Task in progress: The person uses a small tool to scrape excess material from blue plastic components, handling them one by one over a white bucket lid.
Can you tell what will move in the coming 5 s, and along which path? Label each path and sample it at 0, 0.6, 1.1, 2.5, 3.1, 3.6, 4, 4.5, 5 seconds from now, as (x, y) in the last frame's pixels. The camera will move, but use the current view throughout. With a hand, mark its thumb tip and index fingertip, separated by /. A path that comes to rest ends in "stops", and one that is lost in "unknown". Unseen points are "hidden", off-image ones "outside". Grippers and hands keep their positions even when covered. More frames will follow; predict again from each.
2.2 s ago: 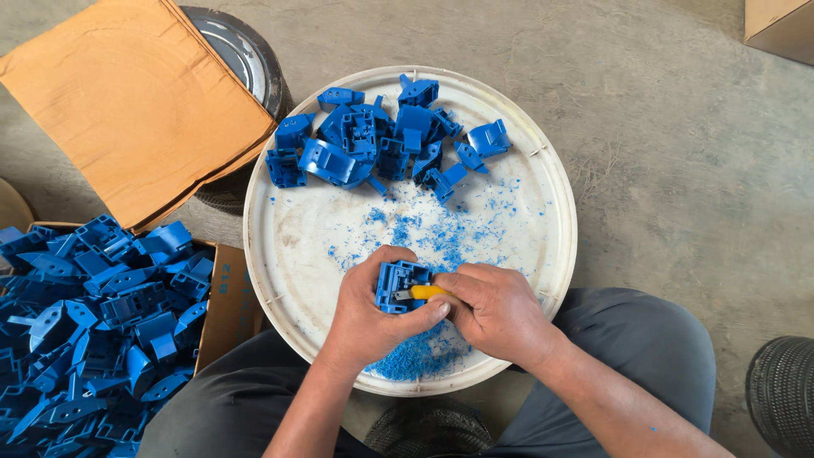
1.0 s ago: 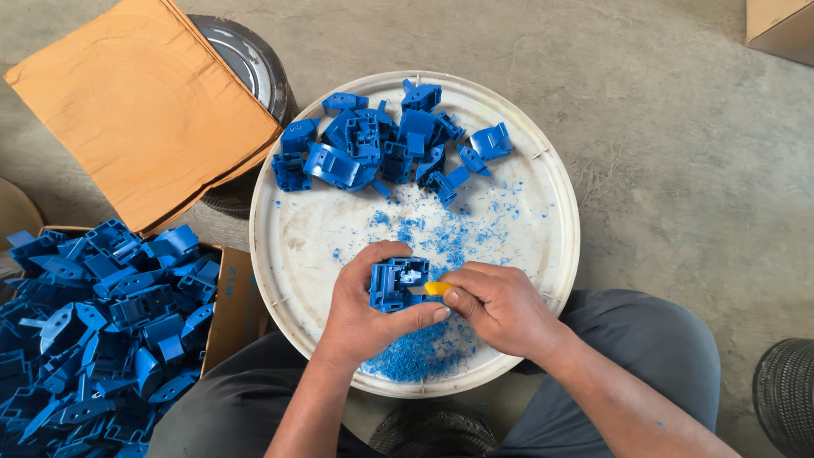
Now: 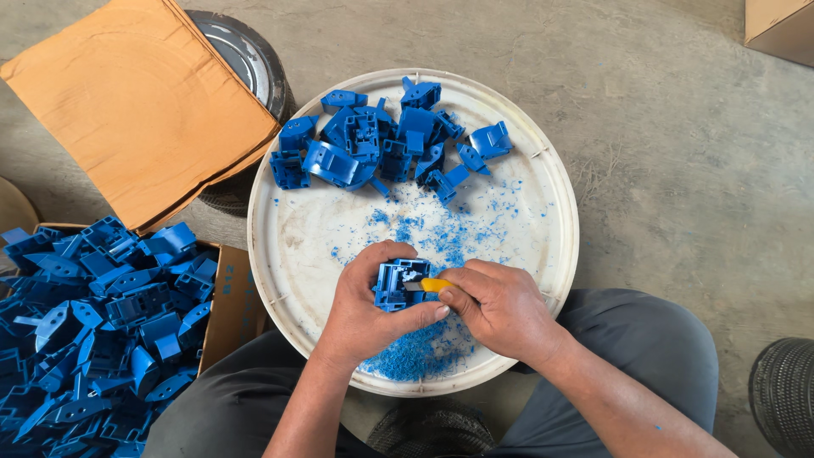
left hand: (445, 312)/(418, 263) (444, 312)/(419, 264) (444, 307)/(417, 266) (425, 301)/(421, 267) stops

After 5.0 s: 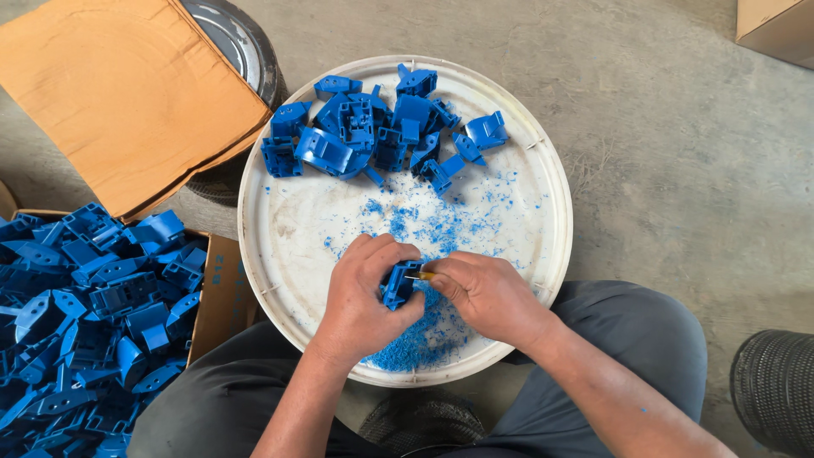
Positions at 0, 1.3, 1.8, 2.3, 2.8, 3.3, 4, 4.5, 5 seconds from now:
left hand: (418, 295)/(416, 262) (444, 287)/(417, 258) (441, 281)/(411, 249) (441, 293)/(410, 249) (444, 295)/(417, 255) (442, 293)/(417, 256) (434, 304)/(422, 266) (427, 305)/(418, 264) (427, 310)/(418, 266)
right hand: (430, 282)/(429, 274) (442, 282)/(440, 284) (438, 280)/(431, 280) (446, 282)/(435, 264) (443, 283)/(434, 262) (443, 283)/(433, 261) (434, 289)/(434, 294) (433, 290)/(434, 281) (436, 298)/(436, 280)

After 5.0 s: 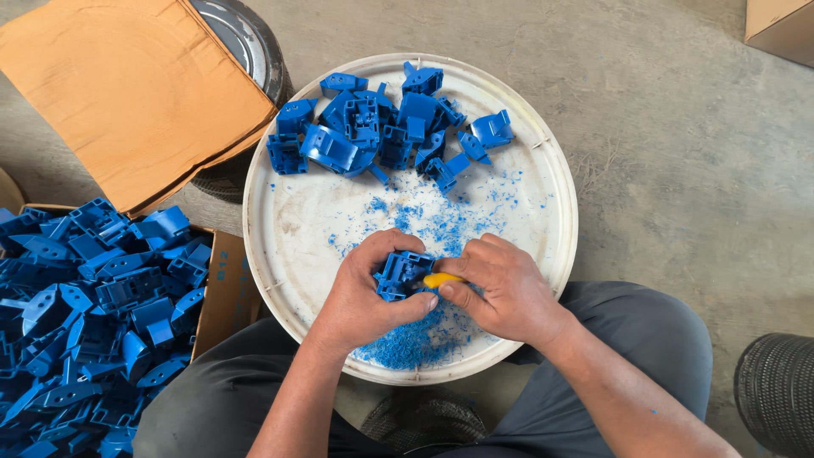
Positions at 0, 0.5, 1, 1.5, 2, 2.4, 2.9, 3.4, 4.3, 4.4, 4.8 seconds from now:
left hand: (431, 303)/(422, 259) (434, 310)/(427, 263) (443, 299)/(425, 262) (441, 307)/(424, 263) (439, 311)/(426, 263) (434, 310)/(421, 262) (436, 316)/(421, 264) (438, 319)/(424, 266) (440, 316)/(427, 266) (441, 315)/(427, 265) (448, 308)/(427, 262)

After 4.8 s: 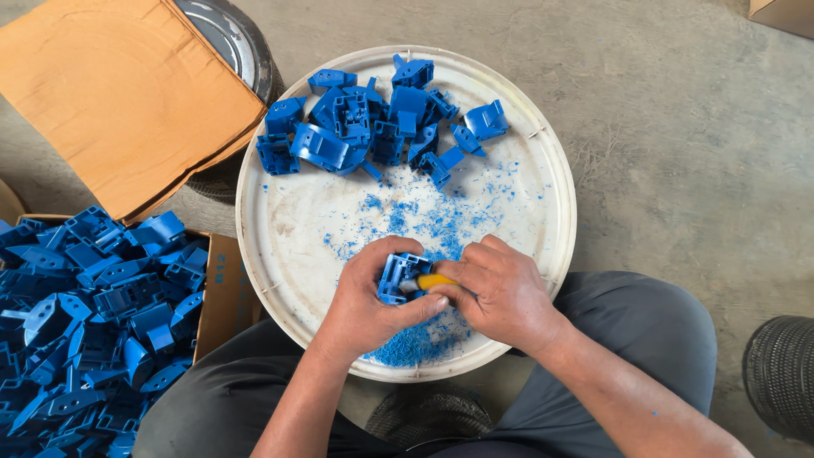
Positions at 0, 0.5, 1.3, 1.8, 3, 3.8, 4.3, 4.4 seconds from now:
yellow utility knife: (436, 281) (432, 277) (450, 266) (489, 286) (497, 329) (458, 314) stops
blue plastic housing: (403, 279) (400, 275) (402, 280) (395, 361) (433, 333) (416, 322) (417, 318) (415, 314)
left hand: (445, 304)/(423, 259) (445, 300)/(415, 249) (444, 305)/(410, 247) (426, 391)/(399, 340) (430, 310)/(431, 303) (431, 310)/(408, 293) (432, 307)/(412, 287) (432, 306)/(412, 286)
right hand: (440, 291)/(440, 268) (439, 284)/(442, 279) (456, 266)/(451, 269) (501, 301)/(477, 295) (496, 331)/(467, 320) (459, 312)/(468, 322) (455, 312)/(471, 325) (456, 318)/(469, 330)

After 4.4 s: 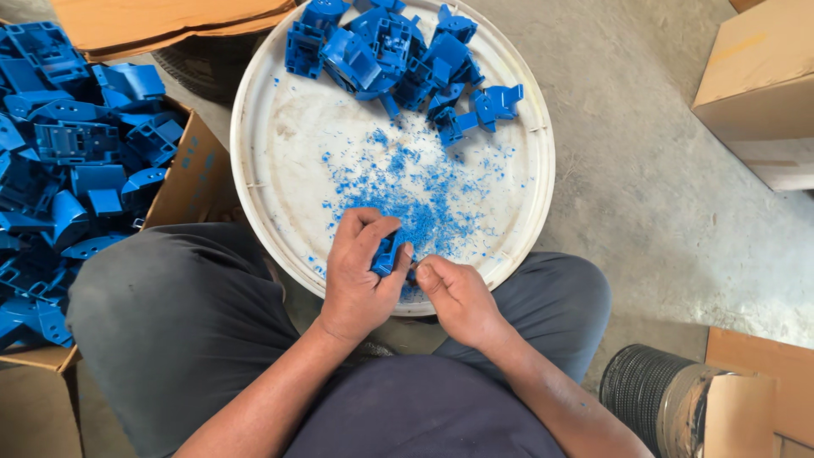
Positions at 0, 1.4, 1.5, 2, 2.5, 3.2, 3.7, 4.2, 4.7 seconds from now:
yellow utility knife: (418, 266) (434, 281) (435, 280) (432, 279) (428, 283) (464, 266) (431, 256) (442, 248) (493, 137)
blue plastic housing: (389, 253) (397, 280) (397, 278) (394, 277) (393, 280) (360, 246) outside hidden hidden
blue plastic housing: (454, 126) (454, 126) (454, 126) (454, 126) (454, 126) (454, 126) (454, 126) (454, 126) (490, 133)
left hand: (406, 250)/(397, 223) (405, 242)/(406, 256) (404, 242)/(406, 256) (403, 242)/(404, 255) (402, 243)/(401, 257) (332, 207)/(348, 212) outside unknown
right hand: (419, 270)/(423, 285) (400, 291)/(433, 284) (399, 293)/(432, 285) (399, 288)/(433, 285) (398, 288)/(425, 292) (462, 273)/(453, 266) (425, 262)/(425, 245) (431, 253)/(430, 229) (475, 146)/(495, 130)

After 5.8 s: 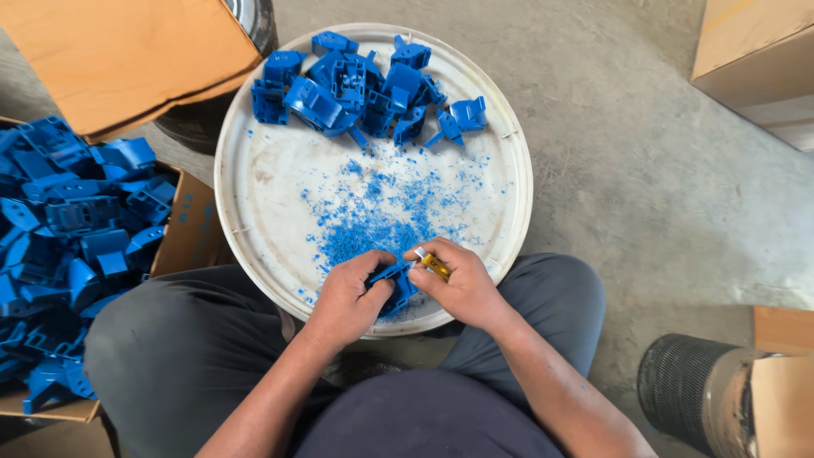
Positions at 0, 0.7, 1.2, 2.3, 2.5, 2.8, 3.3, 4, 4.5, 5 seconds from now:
yellow utility knife: (434, 263) (446, 253) (415, 254) (396, 286) (394, 287) (394, 290) (394, 295) (394, 291) (394, 305) (394, 298)
blue plastic housing: (393, 285) (368, 262) (373, 260) (364, 295) (363, 297) (365, 297) stops
left hand: (387, 282)/(391, 264) (372, 258)/(367, 247) (366, 252)/(372, 240) (377, 249)/(376, 239) (377, 249)/(377, 240) stops
right hand: (413, 275)/(411, 261) (424, 255)/(426, 251) (419, 261)/(406, 250) (364, 330)/(392, 284) (364, 331)/(393, 287) (361, 330)/(397, 291) (362, 326)/(402, 300) (359, 324)/(398, 296) (361, 321)/(401, 309) (361, 320)/(402, 308)

